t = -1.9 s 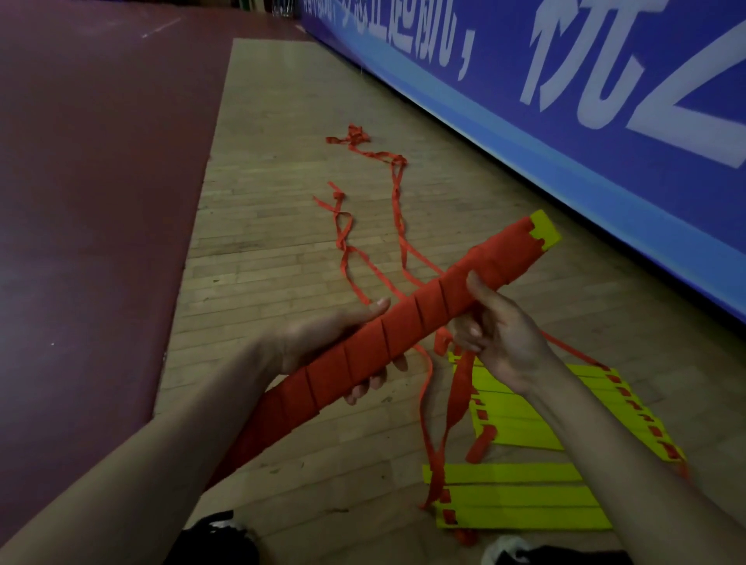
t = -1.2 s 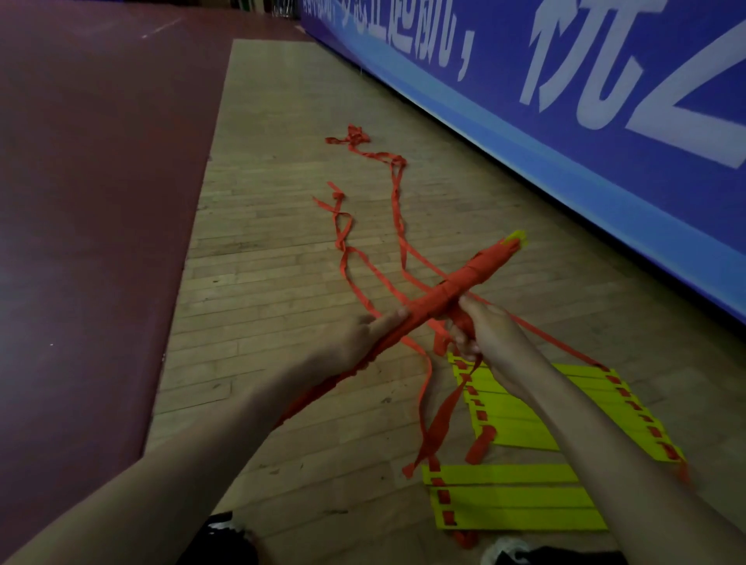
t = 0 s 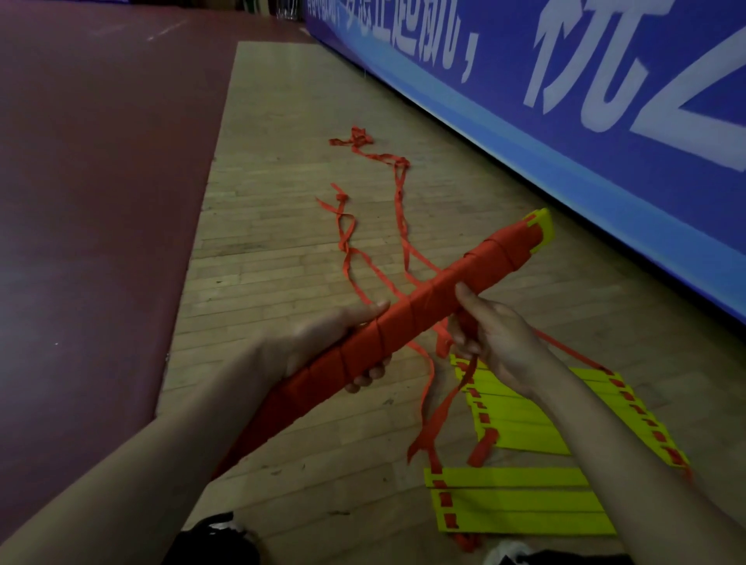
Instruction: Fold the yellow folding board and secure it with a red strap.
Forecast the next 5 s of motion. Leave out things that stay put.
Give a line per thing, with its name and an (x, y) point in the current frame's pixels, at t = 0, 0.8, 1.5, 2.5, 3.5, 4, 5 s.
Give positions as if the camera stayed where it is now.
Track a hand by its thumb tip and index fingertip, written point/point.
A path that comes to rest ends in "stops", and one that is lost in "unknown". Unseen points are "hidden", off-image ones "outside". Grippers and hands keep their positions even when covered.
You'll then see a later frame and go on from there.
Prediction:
yellow slat bundle wrapped in red strap: (380, 338) (366, 338) (400, 346) (383, 337) (386, 346) (381, 337) (402, 324)
left hand: (388, 306)/(389, 349) (426, 330)/(386, 323) (417, 321)/(405, 360) (419, 345)/(390, 329) (402, 343)/(387, 348) (402, 339)/(399, 309) (398, 337)/(380, 331)
right hand: (455, 284)/(443, 314) (447, 287)/(441, 315) (448, 291)/(448, 313) (452, 292)/(443, 322) (443, 307)/(442, 323) (446, 301)/(434, 327) (446, 295)/(438, 315)

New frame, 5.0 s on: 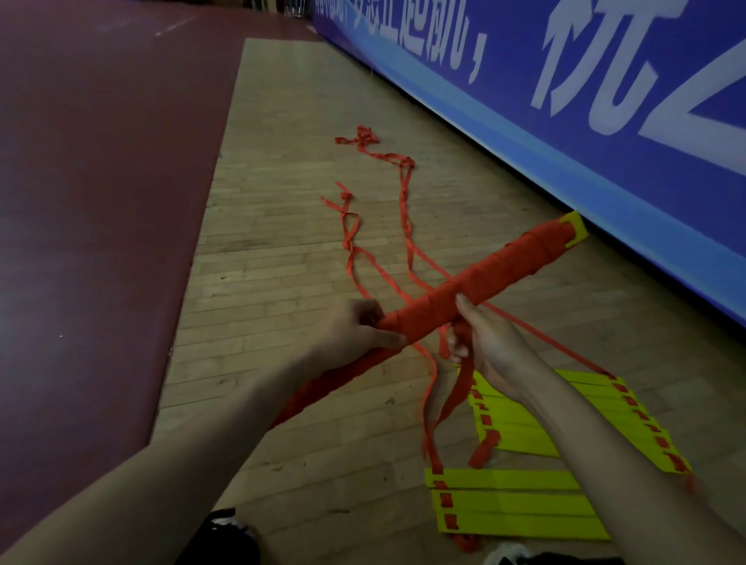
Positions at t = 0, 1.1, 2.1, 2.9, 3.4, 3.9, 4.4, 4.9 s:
yellow slat bundle wrapped in red strap: (408, 324) (410, 332) (425, 327) (396, 324) (416, 323) (407, 317) (423, 315) (421, 320)
left hand: (404, 336)/(386, 330) (422, 337)/(415, 346) (419, 317)/(412, 345) (405, 331)/(389, 309) (434, 324)/(407, 311) (406, 340)/(389, 319) (400, 329)/(418, 294) (410, 327)/(411, 308)
right hand: (453, 296)/(444, 315) (454, 279)/(449, 302) (446, 281)/(444, 309) (442, 306)/(423, 336) (439, 300)/(440, 314) (425, 298)/(415, 323) (441, 307)/(420, 315) (437, 297)/(428, 297)

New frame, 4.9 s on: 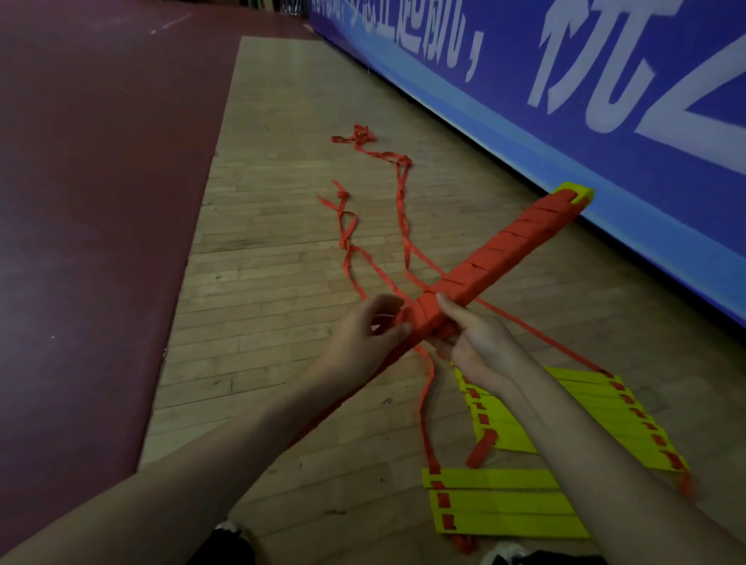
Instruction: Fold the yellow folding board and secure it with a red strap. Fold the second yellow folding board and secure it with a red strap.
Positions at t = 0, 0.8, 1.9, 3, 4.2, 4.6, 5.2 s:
yellow slat bundle wrapped in red strap: (417, 319) (238, 316) (178, 441) hidden (238, 413) stops
small yellow folding board with red straps: (534, 503) hidden hidden (543, 511) (384, 451) (387, 442) (381, 457)
left hand: (406, 327)/(407, 307) (239, 334)/(241, 325) (173, 456)/(174, 449) (443, 462)/(446, 455) (329, 428)/(329, 419) (356, 433)/(350, 436) (364, 414)/(354, 422)
right hand: (433, 296)/(424, 296) (254, 318)/(256, 311) (209, 437)/(202, 430) (514, 502)/(503, 474) (379, 466)/(384, 446) (381, 452)/(385, 454) (391, 440)/(398, 427)

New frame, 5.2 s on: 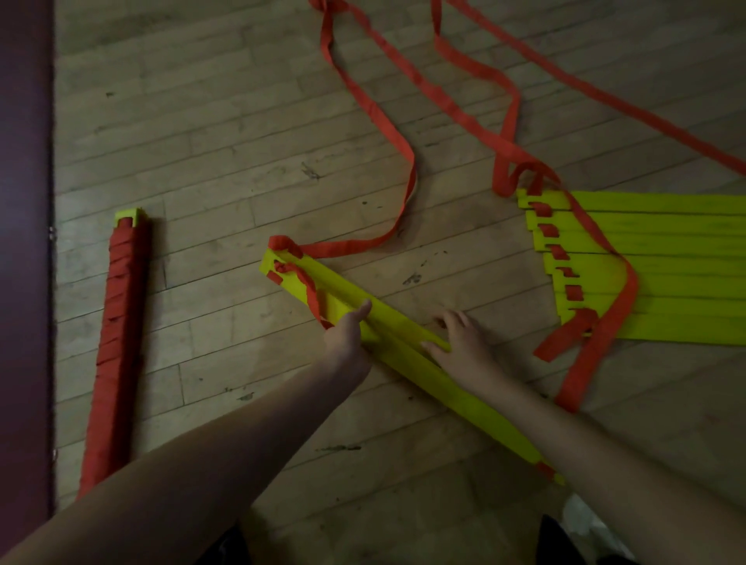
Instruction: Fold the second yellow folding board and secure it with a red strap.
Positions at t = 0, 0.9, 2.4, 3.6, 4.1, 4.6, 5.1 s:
small yellow folding board with red straps: (408, 355) (376, 290) (359, 289) (399, 328) (401, 331) (412, 316) hidden
left hand: (376, 305)/(363, 312) (333, 249)/(340, 249) (338, 253)/(342, 256) (418, 264)/(431, 282) (415, 226)/(432, 244) (495, 145)/(496, 209) unknown
right hand: (423, 340)/(432, 317) (427, 316)/(408, 282) (507, 263)/(501, 276) (424, 178)/(409, 174) (430, 139)/(422, 133) outside unknown

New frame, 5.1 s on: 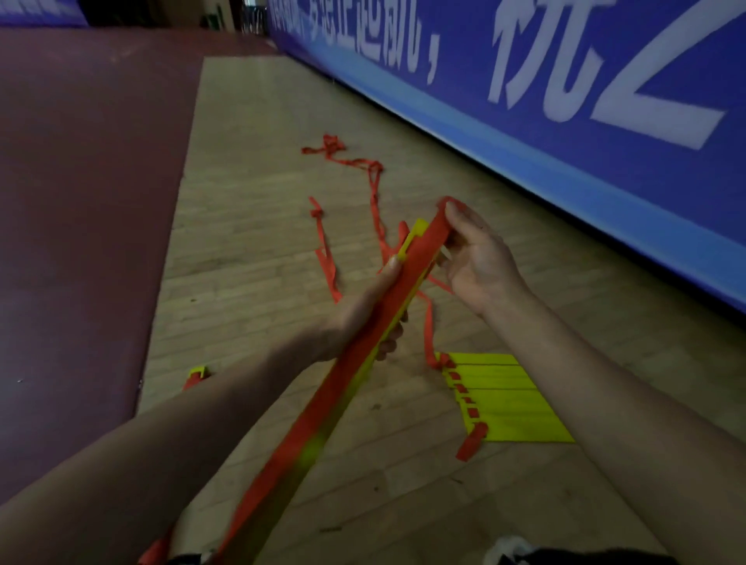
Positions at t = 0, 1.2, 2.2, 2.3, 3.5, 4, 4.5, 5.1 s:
small yellow folding board with red straps: (340, 384) (226, 414) (288, 408) (293, 408) (291, 416) (294, 414) (290, 402) (286, 397)
left hand: (405, 262)/(405, 322) (380, 368)/(333, 401) (369, 347)/(355, 384) unknown
right hand: (441, 207)/(440, 201) (412, 345)/(410, 342) (414, 338)/(407, 325) (412, 341)/(399, 322) (406, 340)/(392, 348) (422, 340)/(409, 308) (409, 317)/(400, 300) (397, 330)/(391, 339)

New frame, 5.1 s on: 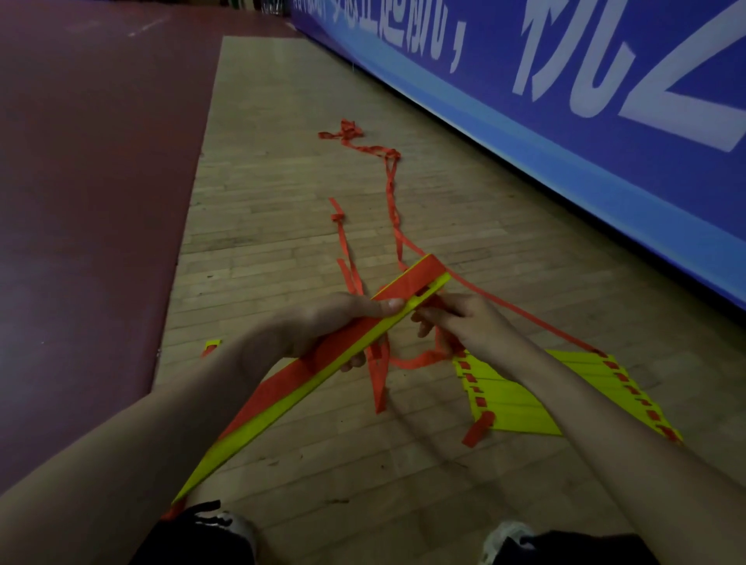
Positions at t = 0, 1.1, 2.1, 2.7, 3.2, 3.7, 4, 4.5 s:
small yellow folding board with red straps: (312, 366) (322, 370) (277, 344) (341, 375) (363, 365) (364, 356) (351, 358) (328, 356)
left hand: (405, 304)/(389, 335) (412, 324)/(406, 297) (374, 333)/(389, 306) (409, 365)/(400, 321) (397, 336)/(387, 319) (445, 398)/(445, 391) (421, 316)/(405, 299) (406, 312)/(408, 306)
right hand: (422, 309)/(416, 317) (448, 258)/(451, 273) (440, 276)/(435, 318) (447, 271)/(447, 299) (443, 272)/(444, 306) (451, 269)/(446, 310) (437, 266)/(429, 306) (413, 282)/(409, 301)

